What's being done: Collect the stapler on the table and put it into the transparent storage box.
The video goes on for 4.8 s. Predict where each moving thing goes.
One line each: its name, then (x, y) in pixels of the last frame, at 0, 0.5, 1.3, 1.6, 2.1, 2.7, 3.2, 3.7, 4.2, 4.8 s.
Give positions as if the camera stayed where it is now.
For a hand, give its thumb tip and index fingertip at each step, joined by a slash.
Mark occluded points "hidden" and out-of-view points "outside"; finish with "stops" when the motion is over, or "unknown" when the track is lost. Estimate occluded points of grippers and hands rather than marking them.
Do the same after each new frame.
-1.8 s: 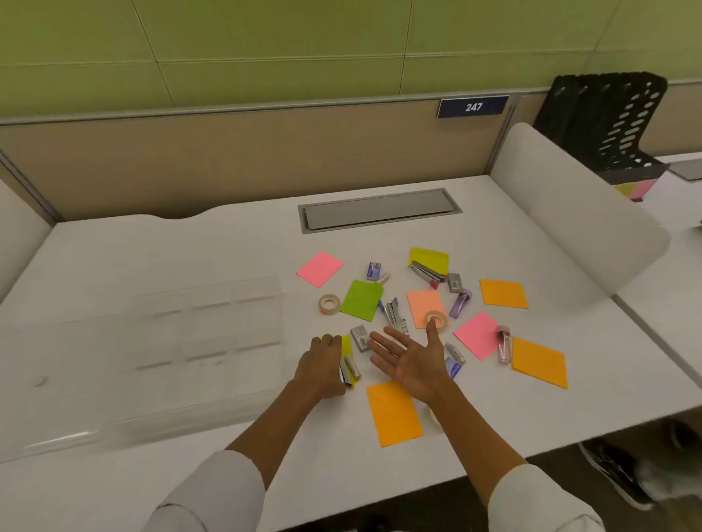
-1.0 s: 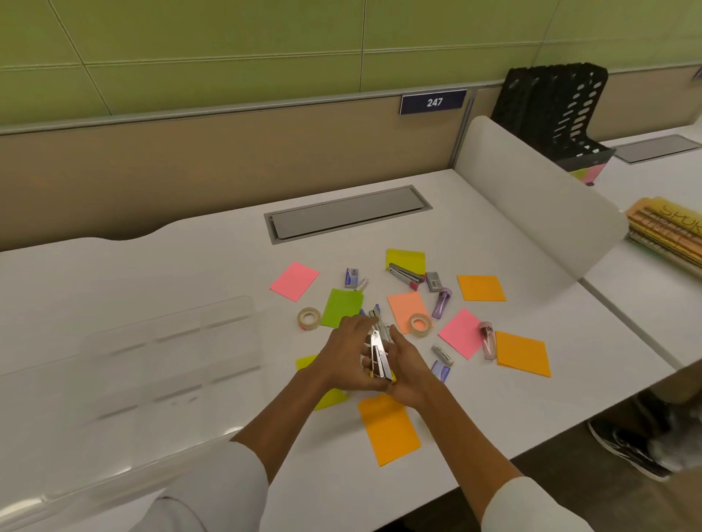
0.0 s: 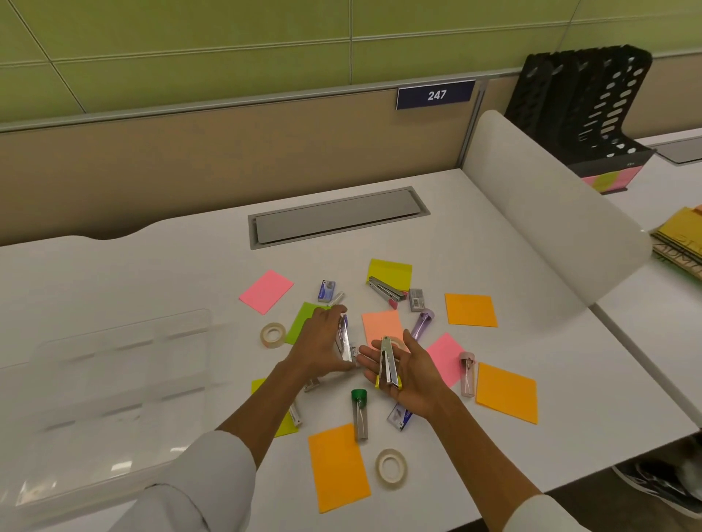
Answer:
yellow mini stapler: (387, 364) (391, 373) (418, 343) (416, 329) (412, 333) (388, 351) (265, 351) (70, 354) (71, 366) (73, 378)
blue mini stapler: (343, 337) (380, 355) (412, 336) (411, 321) (406, 326) (377, 338) (255, 348) (65, 352) (60, 361) (85, 369)
pink mini stapler: (385, 291) (385, 291) (388, 292) (393, 296) (388, 286) (372, 347) (250, 357) hidden hidden (53, 383)
left hand: (356, 368)/(345, 312) (394, 388)/(393, 319) (397, 305)/(376, 273) (401, 304)/(383, 281) (400, 312)/(386, 263) (391, 381)/(379, 296) (214, 391)/(172, 333) (54, 455)/(2, 407) (54, 449)/(10, 406) (50, 440)/(9, 395)
right hand: (401, 333)/(370, 347) (383, 343)/(366, 345) (423, 314)/(403, 320) (431, 302)/(404, 306) (447, 300)/(400, 311) (366, 341)/(355, 337) (235, 358)/(233, 351) (49, 379)/(62, 352) (42, 389)/(66, 341) (110, 331)/(122, 326)

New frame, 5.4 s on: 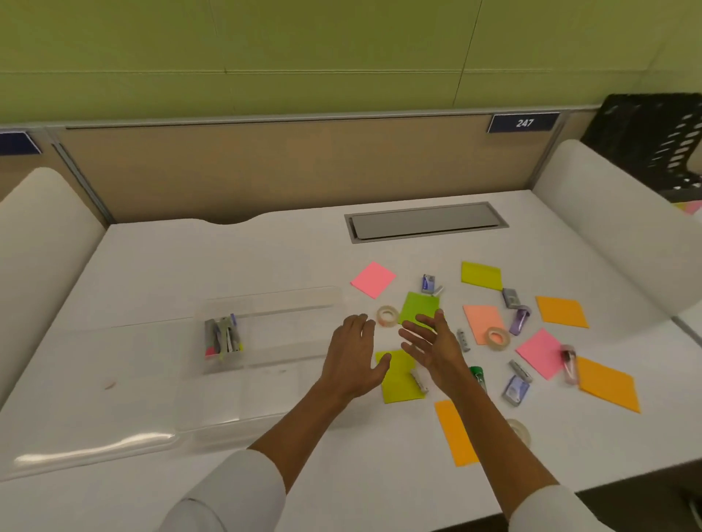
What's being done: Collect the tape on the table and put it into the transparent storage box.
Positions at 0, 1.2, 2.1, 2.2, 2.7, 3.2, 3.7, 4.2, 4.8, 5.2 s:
beige tape roll: (387, 316) (444, 329) (540, 363) (538, 363) (535, 356) (534, 362) (545, 391) (508, 401) (381, 338) (284, 318)
beige tape roll: (497, 338) (497, 338) (502, 338) (500, 338) (537, 350) (533, 359) (544, 387) (505, 398) (381, 335) (337, 329)
pale tape roll: (519, 432) (519, 432) (519, 432) (519, 432) (519, 432) (519, 432) (525, 417) (501, 394) (380, 332) (336, 325)
left hand: (388, 359)/(370, 329) (463, 339)/(444, 308) (505, 350)/(504, 322) (507, 346)/(505, 324) (566, 370)/(544, 332) (557, 450)/(515, 404) (548, 434)/(532, 406) (547, 434)/(512, 379) (385, 385)/(328, 337) (324, 379)/(264, 343)
right hand: (435, 313)/(413, 321) (481, 319)/(446, 326) (578, 345)/(536, 343) (578, 344)/(535, 344) (543, 333)/(521, 333) (539, 340)/(527, 345) (559, 369)/(537, 372) (511, 380)/(493, 375) (370, 339)/(367, 335) (273, 326)/(273, 315)

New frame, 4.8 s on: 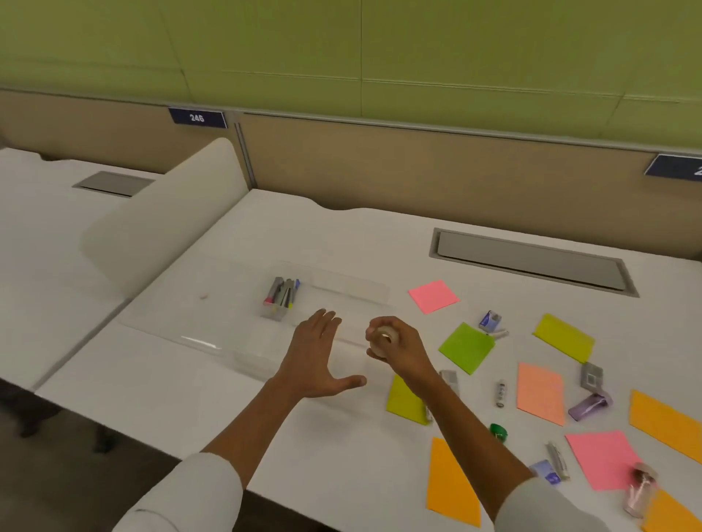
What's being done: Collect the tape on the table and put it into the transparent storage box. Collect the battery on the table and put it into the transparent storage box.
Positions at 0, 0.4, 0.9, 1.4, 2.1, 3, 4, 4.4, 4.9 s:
beige tape roll: (384, 338) (319, 294) (309, 313) stops
beige tape roll: (385, 335) (353, 317) (322, 300) stops
pale tape roll: (387, 332) (355, 314) (323, 296) stops
small grey staple box: (449, 381) (449, 381) (449, 381) (447, 380) (444, 379) (580, 426) (603, 409) (588, 409) (583, 433)
small grey staple box: (591, 376) (591, 376) (591, 376) (591, 376) (591, 376) (591, 376) (619, 367) (591, 404) (586, 430)
left hand: (366, 379)/(339, 318) (323, 352)/(293, 306) (328, 342)/(299, 304) (386, 360)/(374, 309) (449, 384)/(445, 364) (550, 389)/(555, 365) (611, 385)/(608, 357) (579, 428)/(569, 385) (545, 470)/(530, 438)
right hand: (370, 332)/(370, 329) (304, 295)/(310, 286) (316, 297)/(329, 278) (382, 328)/(388, 319) (534, 392)/(495, 387) (618, 421)/(570, 403) (637, 397)/(588, 385) (588, 391)/(571, 382) (595, 415)/(570, 406)

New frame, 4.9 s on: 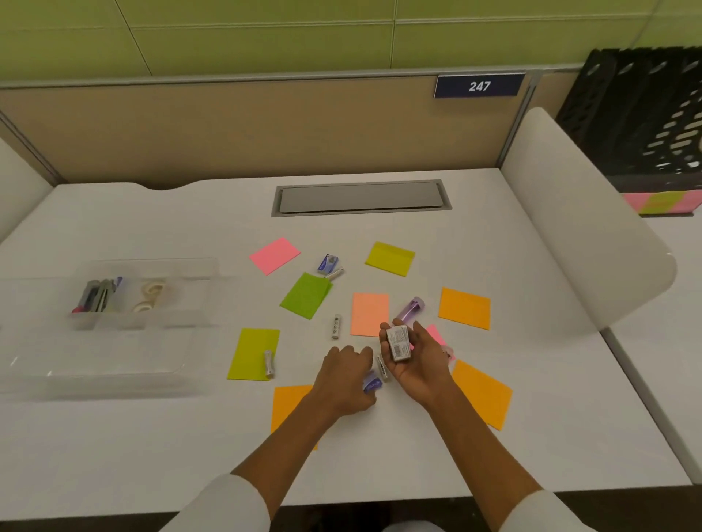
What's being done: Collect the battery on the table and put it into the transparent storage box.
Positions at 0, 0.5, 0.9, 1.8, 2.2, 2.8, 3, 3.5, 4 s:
small blue staple box: (372, 382) (364, 345) (352, 348) (357, 292) (332, 281) (210, 287) hidden hidden hidden
small blue staple box: (328, 264) (328, 264) (328, 264) (329, 268) (337, 276) (229, 275) (202, 273) (203, 284) (199, 287)
left hand: (376, 386)/(365, 363) (374, 354)/(349, 340) (329, 322)/(314, 306) (326, 269)/(327, 254) (334, 284)/(333, 251) (198, 327)/(181, 277) (174, 344)/(158, 290) (171, 344)/(154, 293) (205, 328)/(192, 272)
right hand: (409, 326)/(391, 324) (398, 333)/(364, 334) (355, 328)/(342, 324) (384, 268)/(352, 271) (348, 256)/(323, 264) (187, 270)/(194, 267) (168, 278)/(175, 264) (165, 298)/(176, 282) (225, 286)/(236, 274)

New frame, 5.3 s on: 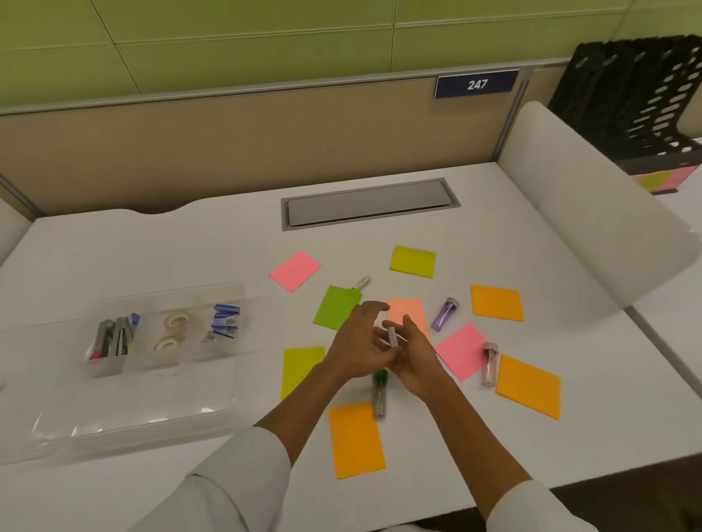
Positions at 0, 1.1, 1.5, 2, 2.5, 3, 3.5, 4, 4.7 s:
silver battery: (392, 337) (411, 334) (416, 325) (409, 319) (432, 346) (480, 364) (463, 368) (378, 364) hidden
silver battery: hidden (403, 337) (407, 328) (402, 321) (424, 341) (463, 356) (448, 358) (377, 360) hidden
silver battery: (362, 283) (362, 283) (368, 282) (387, 282) (422, 336) (472, 357) (456, 359) hidden hidden
silver battery: hidden hidden hidden hidden hidden (437, 380) (438, 357) (375, 368) hidden
left hand: (398, 349)/(388, 311) (388, 322)/(390, 295) (371, 290)/(364, 276) (394, 285)/(387, 272) (425, 343)/(413, 325) (453, 396)/(436, 367) (446, 375)/(442, 344) (360, 384)/(340, 329) (93, 420)/(64, 351)
right hand: (402, 319)/(382, 327) (426, 309)/(401, 317) (432, 301)/(406, 307) (437, 297)/(400, 303) (423, 323)/(416, 320) (493, 339)/(467, 333) (477, 340)/(444, 335) (372, 341)/(365, 340) (67, 380)/(72, 380)

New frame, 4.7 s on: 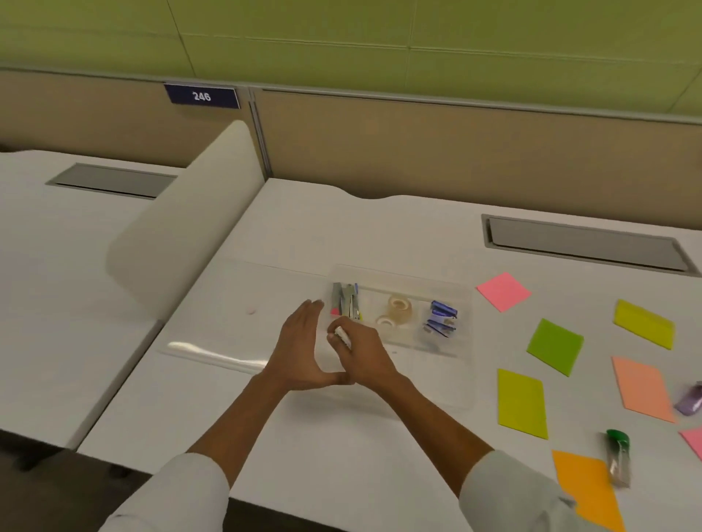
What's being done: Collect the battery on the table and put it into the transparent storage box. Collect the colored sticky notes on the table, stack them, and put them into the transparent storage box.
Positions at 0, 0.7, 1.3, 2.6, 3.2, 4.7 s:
yellow-green sticky note pad: (522, 403) (522, 403) (522, 403) (527, 406) (545, 385) (534, 395)
orange sticky note pad: (588, 489) (588, 489) (588, 489) (588, 489) (588, 489) (580, 462)
left hand: (354, 375)/(322, 305) (334, 374)/(312, 315) (383, 372)/(356, 305) (519, 408)/(506, 363) (532, 383)/(506, 357) (509, 399)/(522, 368)
right hand: (332, 332)/(330, 332) (311, 362)/(316, 350) (381, 368)/(383, 334) (535, 423)/(540, 387) (558, 398)/(562, 385) (593, 465)/(605, 459)

